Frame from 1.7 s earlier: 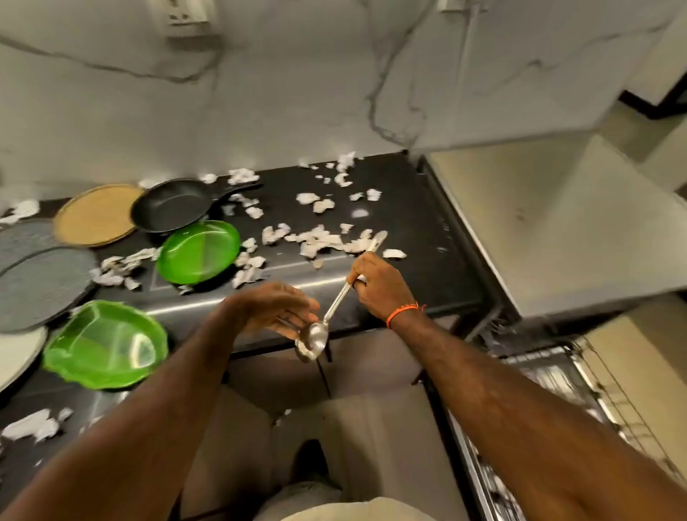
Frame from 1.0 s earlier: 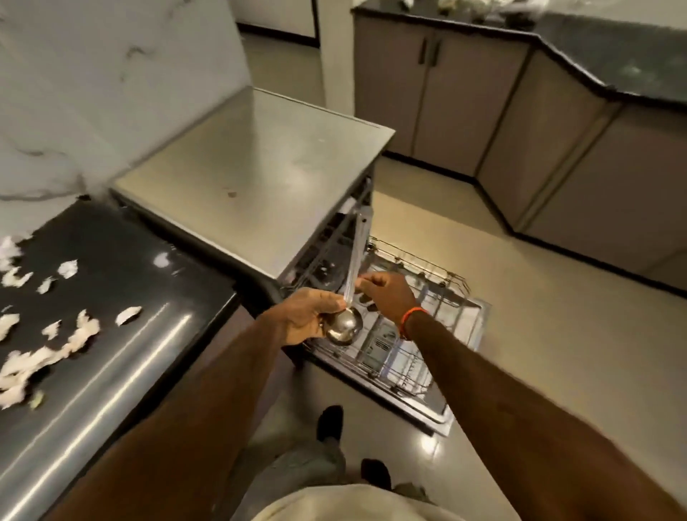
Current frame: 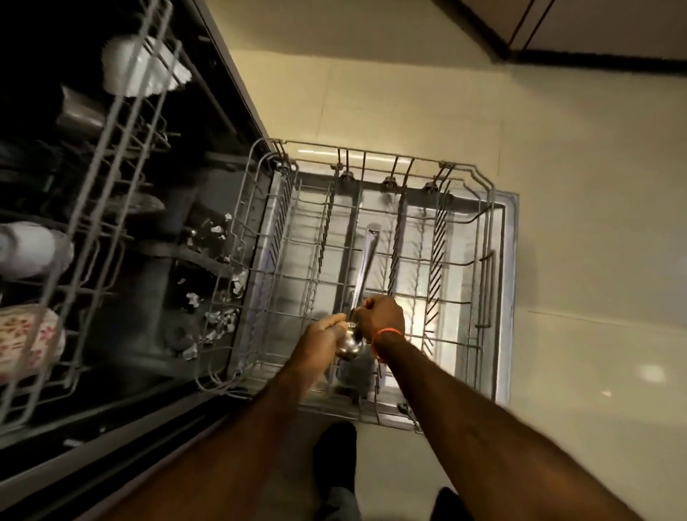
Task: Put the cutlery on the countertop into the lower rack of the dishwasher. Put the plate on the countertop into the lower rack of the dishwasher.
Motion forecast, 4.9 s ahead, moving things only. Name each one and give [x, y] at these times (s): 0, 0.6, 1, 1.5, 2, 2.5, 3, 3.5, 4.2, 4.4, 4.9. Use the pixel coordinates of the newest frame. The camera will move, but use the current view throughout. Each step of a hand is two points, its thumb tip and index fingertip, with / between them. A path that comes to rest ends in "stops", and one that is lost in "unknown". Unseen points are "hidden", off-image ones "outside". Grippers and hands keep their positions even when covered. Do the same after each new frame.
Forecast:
left hand: [344, 330]/[350, 322] [333, 315]/[343, 324] [335, 344]/[328, 343] unknown
right hand: [356, 317]/[354, 323] [362, 311]/[360, 312] [389, 371]/[387, 343] unknown

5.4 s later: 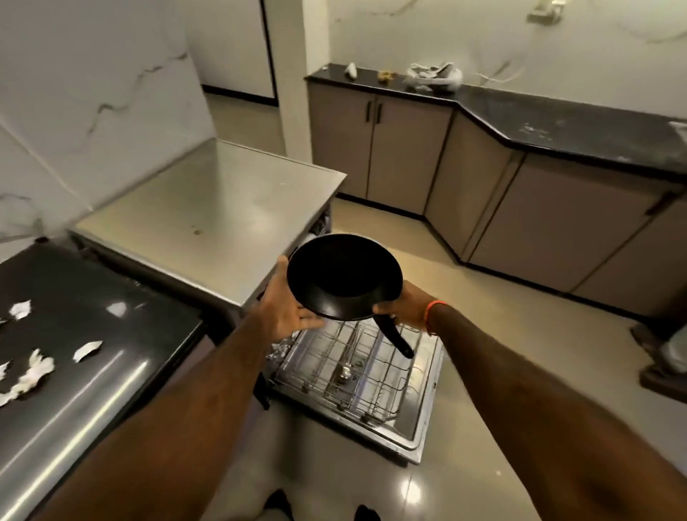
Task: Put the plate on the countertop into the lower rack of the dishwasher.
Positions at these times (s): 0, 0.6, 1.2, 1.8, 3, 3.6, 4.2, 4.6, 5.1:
black and blue frying pan: [345, 277] [383, 319] [403, 378] [397, 391] [389, 395] [387, 403] stops
left hand: [292, 257]/[318, 275] [371, 284]/[379, 284] [397, 378]/[407, 366] [386, 380]/[394, 389] [364, 363]/[367, 377] [349, 344]/[344, 348] [180, 371]/[177, 368] outside outside
right hand: [377, 311]/[377, 302] [418, 305]/[420, 290] [406, 352]/[410, 353] [406, 355]/[410, 350] [389, 364]/[401, 365] [380, 360]/[382, 355] [214, 363]/[207, 359] outside outside

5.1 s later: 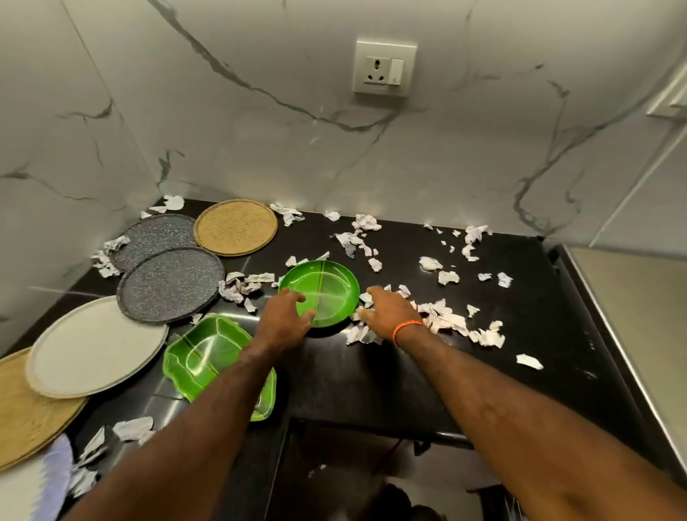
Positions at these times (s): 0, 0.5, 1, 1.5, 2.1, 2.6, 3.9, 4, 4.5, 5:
round green plate: [319, 293] [328, 288] [426, 310] [671, 448] outside outside outside outside outside outside
left hand: [314, 314]/[301, 303] [310, 299]/[285, 280] [386, 291]/[385, 295] [628, 393]/[635, 389] outside outside outside outside outside outside
right hand: [360, 312]/[368, 293] [361, 309]/[368, 284] [464, 329]/[467, 322] outside outside outside outside outside outside outside

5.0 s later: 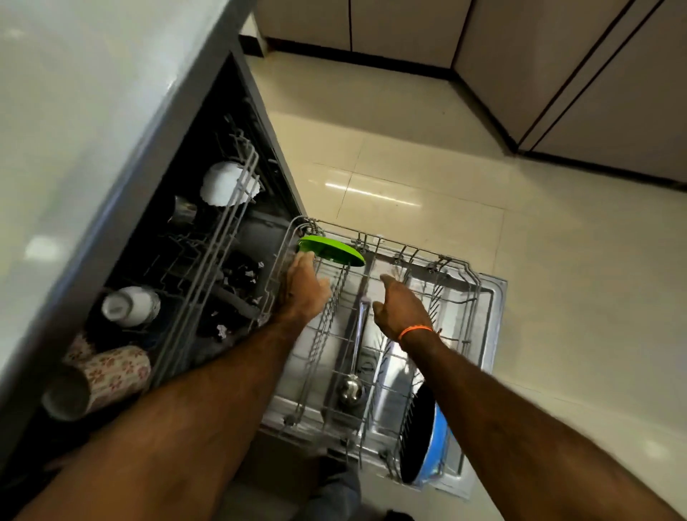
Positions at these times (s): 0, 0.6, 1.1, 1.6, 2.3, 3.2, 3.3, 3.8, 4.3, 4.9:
green leaf-shaped plate: hidden hidden hidden hidden hidden hidden hidden outside [335, 336] [331, 259]
left hand: [324, 279]/[311, 255] outside unknown
right hand: [378, 305]/[384, 275] outside unknown

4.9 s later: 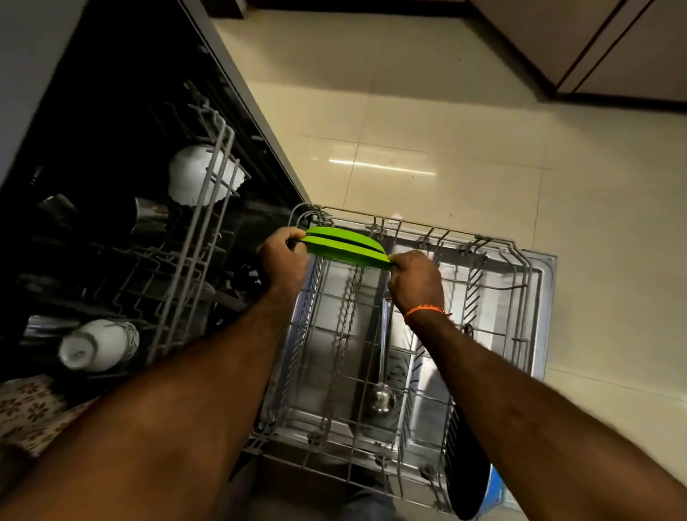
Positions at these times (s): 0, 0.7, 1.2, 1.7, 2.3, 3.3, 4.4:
left hand: [297, 251]/[304, 238] [319, 279]/[304, 257] outside unknown
right hand: [398, 269]/[389, 262] [404, 296]/[400, 285] [421, 513]/[388, 447] unknown

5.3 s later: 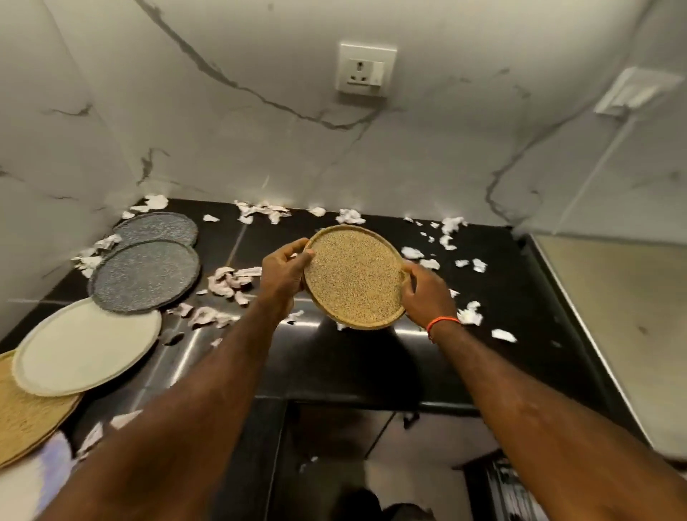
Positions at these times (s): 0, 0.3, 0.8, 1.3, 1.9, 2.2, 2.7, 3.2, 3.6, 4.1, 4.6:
tan speckled plate: [355, 276] [445, 323] outside outside outside [573, 520] outside outside hidden hidden hidden
left hand: [311, 256]/[308, 246] [407, 290]/[409, 279] [660, 406]/[666, 414] outside outside/[588, 515] [555, 510]/[560, 503] [558, 498]/[575, 499] outside [607, 516]/[592, 477] [382, 441]/[372, 403] [166, 437]/[152, 403]
right hand: [406, 279]/[401, 268] [484, 346]/[487, 330] outside outside outside outside outside outside outside/[640, 517] [434, 425]/[414, 403] [238, 400]/[222, 381]

